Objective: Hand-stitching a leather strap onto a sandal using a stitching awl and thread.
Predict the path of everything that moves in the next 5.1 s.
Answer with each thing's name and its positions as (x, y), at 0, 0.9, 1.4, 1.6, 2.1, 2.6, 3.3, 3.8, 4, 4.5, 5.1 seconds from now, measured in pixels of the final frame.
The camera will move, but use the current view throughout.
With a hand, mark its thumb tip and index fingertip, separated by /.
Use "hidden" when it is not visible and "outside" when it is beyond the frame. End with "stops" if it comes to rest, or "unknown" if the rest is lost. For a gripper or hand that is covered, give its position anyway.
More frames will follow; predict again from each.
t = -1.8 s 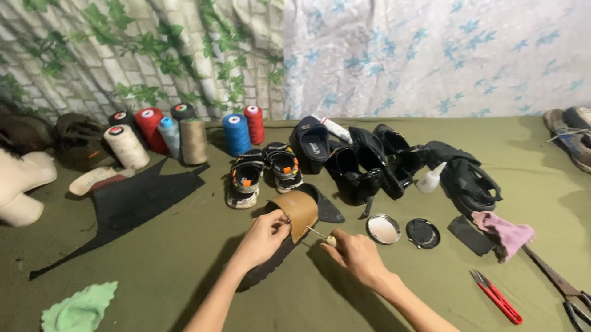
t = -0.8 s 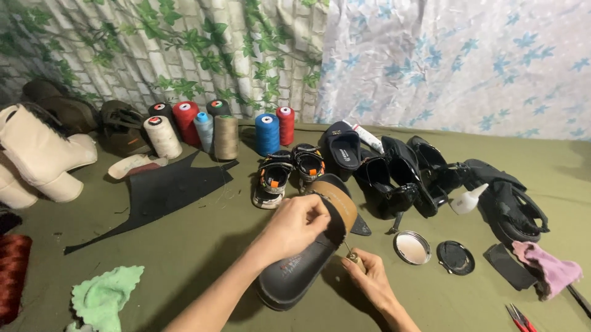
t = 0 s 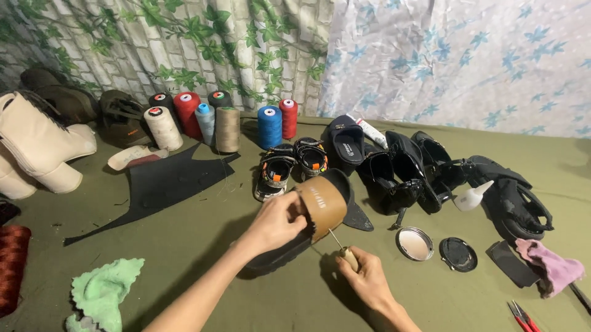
black slide sandal with tan leather strap: (303, 224) (293, 242) (296, 255) (290, 252) (289, 245) (283, 241) (278, 238) (280, 238) (280, 239) (284, 242) (296, 260)
wooden-handled stitching awl: (350, 257) (350, 264) (354, 263) (351, 264) (340, 266) (326, 246) (321, 238) (320, 240) (324, 241) (326, 243) (346, 265)
left hand: (301, 217)/(299, 218) (298, 231)/(287, 234) (317, 229)/(309, 237) (306, 230)/(298, 241) (311, 250)/(288, 257) (299, 235)/(270, 244) (292, 227)/(266, 240) (295, 228)/(270, 242) (295, 229)/(270, 243) (303, 236)/(279, 247) (304, 243)/(305, 248)
right hand: (339, 259)/(350, 272) (337, 266)/(350, 278) (345, 272)/(364, 276) (338, 270)/(354, 278) (334, 272)/(334, 277) (322, 249)/(322, 245) (321, 238)/(330, 258) (319, 247)/(318, 235) (329, 241)/(321, 246) (329, 245)/(327, 253) (335, 270)/(334, 270)

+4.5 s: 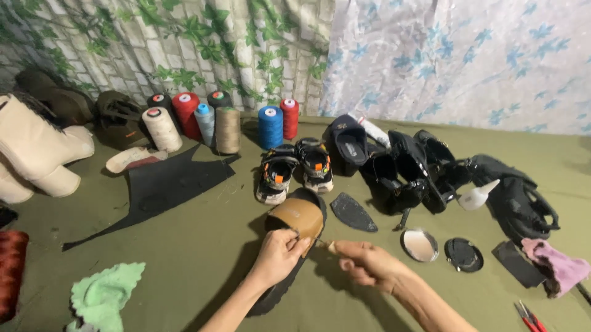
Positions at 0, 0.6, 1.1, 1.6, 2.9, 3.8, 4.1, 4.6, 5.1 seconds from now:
black slide sandal with tan leather strap: (288, 245) (302, 265) (306, 266) (309, 266) (309, 265) (310, 263) (310, 261) (309, 259) (302, 263)
wooden-handled stitching awl: (331, 246) (352, 268) (356, 271) (358, 275) (358, 272) (357, 269) stops
left hand: (307, 239)/(283, 251) (309, 247)/(311, 252) (323, 240)/(316, 250) (313, 243)/(311, 256) (318, 247)/(309, 258) (315, 249)/(309, 256) (317, 249)/(311, 261) (319, 238)/(314, 249) (320, 243)/(314, 253)
right hand: (335, 248)/(332, 257) (341, 273)/(340, 274) (340, 273)/(340, 274) (342, 276)/(344, 278) (344, 275)/(344, 277) (344, 273)/(347, 278) (344, 272)/(349, 278) (344, 270)/(349, 278) (339, 271)/(337, 271)

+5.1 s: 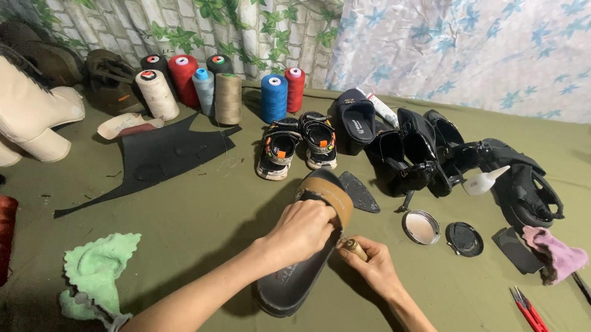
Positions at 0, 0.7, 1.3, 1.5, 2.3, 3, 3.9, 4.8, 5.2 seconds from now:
black slide sandal with tan leather strap: (305, 242) (298, 249) (302, 256) (307, 253) (315, 240) (306, 215) (313, 216) stops
wooden-handled stitching awl: (356, 249) (353, 257) (356, 257) (359, 256) (362, 250) (347, 248) (350, 260) (349, 259) (350, 268)
left hand: (325, 222)/(317, 232) (308, 231)/(298, 233) (308, 231)/(308, 237) (318, 229)/(318, 232) (325, 229)/(321, 241) (331, 232)/(314, 223) (328, 232)/(316, 240) (328, 232)/(316, 242) (328, 233)/(317, 244)
right hand: (340, 250)/(338, 251) (342, 260)/(335, 255) (351, 263)/(344, 264) (352, 260)/(348, 263) (351, 253)/(354, 260) (340, 251)/(337, 249) (346, 256)/(347, 272) (348, 270)/(359, 264) (356, 265)/(344, 275)

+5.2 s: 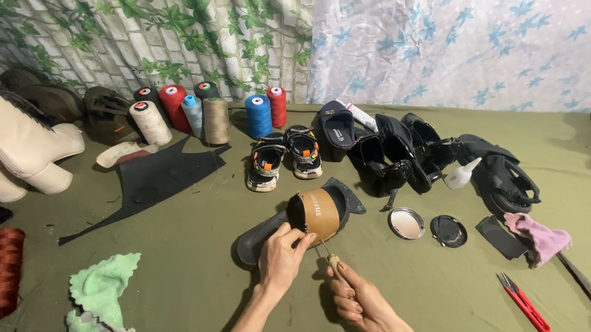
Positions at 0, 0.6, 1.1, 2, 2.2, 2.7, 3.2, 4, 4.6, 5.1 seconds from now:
black slide sandal with tan leather strap: (297, 221) (298, 222) (297, 221) (298, 199) (299, 200) (299, 199) (300, 200) (299, 203) (299, 217) (300, 220)
wooden-handled stitching awl: (336, 266) (339, 269) (342, 261) (340, 227) (342, 232) (348, 236) (351, 235) (354, 246) (356, 246) (364, 243)
left hand: (312, 234)/(303, 246) (314, 234)/(305, 244) (313, 231)/(306, 243) (312, 198)/(304, 212) (313, 199)/(306, 212) (313, 200)/(306, 215) (316, 203)/(310, 214) (309, 206)/(304, 217) (314, 222)/(307, 228) (315, 226)/(307, 230)
right hand: (341, 263)/(331, 273) (344, 265)/(336, 275) (344, 260)/(343, 281) (344, 228)/(337, 244) (345, 228)/(340, 242) (347, 236)/(349, 257) (349, 245)/(362, 245) (358, 243)/(350, 256) (361, 256)/(372, 252) (369, 249)/(380, 248)

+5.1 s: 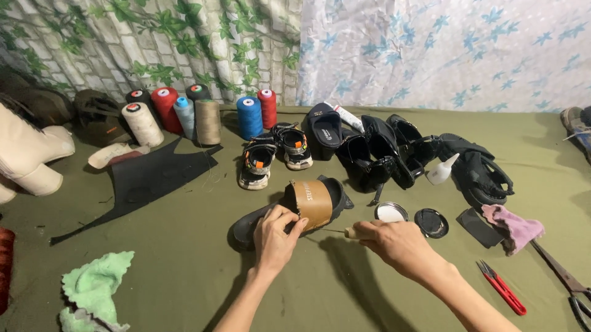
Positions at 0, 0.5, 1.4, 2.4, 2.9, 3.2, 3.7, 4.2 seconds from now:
black slide sandal with tan leather strap: (291, 214) (292, 211) (292, 200) (293, 201) (293, 201) (294, 201) (291, 198) (295, 202)
wooden-handled stitching awl: (352, 233) (352, 239) (329, 237) (338, 233) (343, 232) stops
left hand: (306, 218)/(298, 223) (307, 219)/(300, 229) (297, 199)/(291, 211) stops
right hand: (356, 239)/(366, 238) (357, 249)/(360, 247) (326, 244)/(327, 240) (340, 235)/(332, 242) (342, 238)/(346, 232) (343, 239)/(348, 235) (340, 237)/(348, 230) (347, 225)/(336, 242)

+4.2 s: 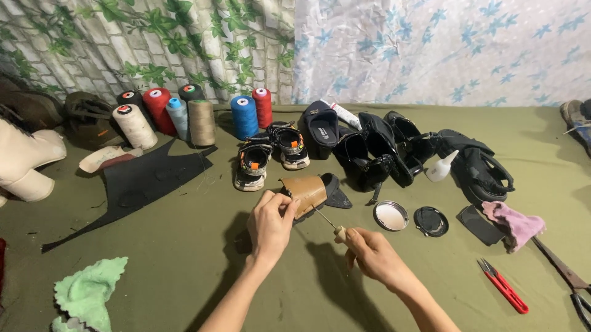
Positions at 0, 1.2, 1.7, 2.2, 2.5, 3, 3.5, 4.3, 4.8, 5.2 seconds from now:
black slide sandal with tan leather strap: (292, 205) (292, 199) (293, 198) (293, 197) (294, 197) (295, 191) stops
wooden-handled stitching awl: (342, 234) (351, 176) (345, 162) (351, 164) (362, 219) (356, 243) stops
left hand: (296, 201)/(290, 210) (308, 203)/(305, 201) (308, 204)/(307, 203) (306, 205)/(305, 203) (294, 200)/(297, 191) (284, 193)/(287, 186) stops
right hand: (346, 228)/(334, 245) (360, 162)/(357, 181) (346, 142)/(346, 170) (358, 142)/(354, 169) (347, 201)/(357, 223) (313, 206)/(310, 194) (309, 188)/(309, 190) (308, 189)/(308, 189) stops

